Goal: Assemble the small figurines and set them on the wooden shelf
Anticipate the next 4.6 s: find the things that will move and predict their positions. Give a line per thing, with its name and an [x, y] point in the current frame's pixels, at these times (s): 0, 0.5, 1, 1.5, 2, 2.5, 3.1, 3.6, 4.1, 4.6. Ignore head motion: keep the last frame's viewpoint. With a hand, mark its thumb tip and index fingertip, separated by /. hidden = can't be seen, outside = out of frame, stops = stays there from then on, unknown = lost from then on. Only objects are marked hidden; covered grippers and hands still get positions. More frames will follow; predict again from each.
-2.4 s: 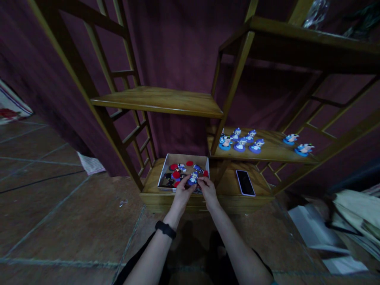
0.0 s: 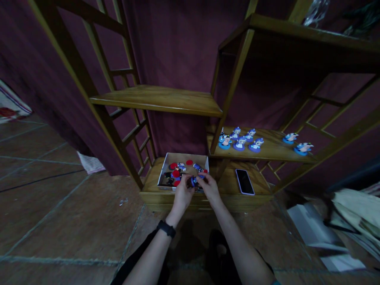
left hand: [197, 188]/[193, 178] [196, 189]/[194, 180] [196, 189]/[195, 178] [195, 183]/[192, 177] [195, 183]/[194, 177] [191, 180]/[192, 178] [188, 179]/[191, 180] [192, 182]/[190, 178] stops

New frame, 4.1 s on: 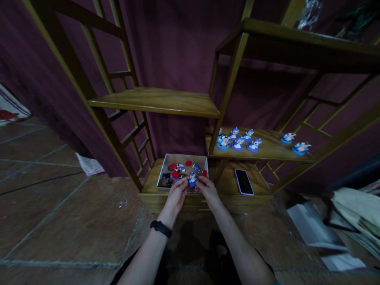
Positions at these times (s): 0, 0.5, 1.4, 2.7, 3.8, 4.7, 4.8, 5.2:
left hand: [189, 182]/[189, 178] [189, 184]/[188, 178] [189, 185]/[188, 182] [190, 184]/[188, 183] [191, 185]/[188, 184] [197, 188]/[193, 180] [196, 188]/[193, 181] [193, 187]/[190, 182]

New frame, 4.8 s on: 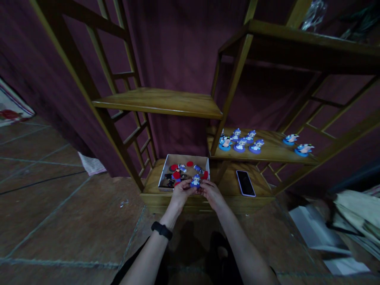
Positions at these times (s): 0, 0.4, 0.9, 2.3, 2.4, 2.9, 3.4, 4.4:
purple and white figurine on a round purple base: [195, 182] [192, 181] [198, 192] [211, 224] [210, 224] [202, 217] [202, 219] [201, 228]
left hand: [198, 189]/[194, 181] [195, 188]/[191, 182] [201, 203]/[197, 199] [204, 239]/[210, 228] [205, 238]/[208, 228] [207, 229]/[205, 223] [205, 232]/[203, 224] [206, 241]/[202, 226]
right hand: [199, 184]/[199, 183] [196, 187]/[195, 182] [204, 202]/[202, 194] [211, 233]/[212, 219] [210, 233]/[210, 219] [207, 227]/[207, 216] [206, 229]/[206, 218] [206, 239]/[206, 225]

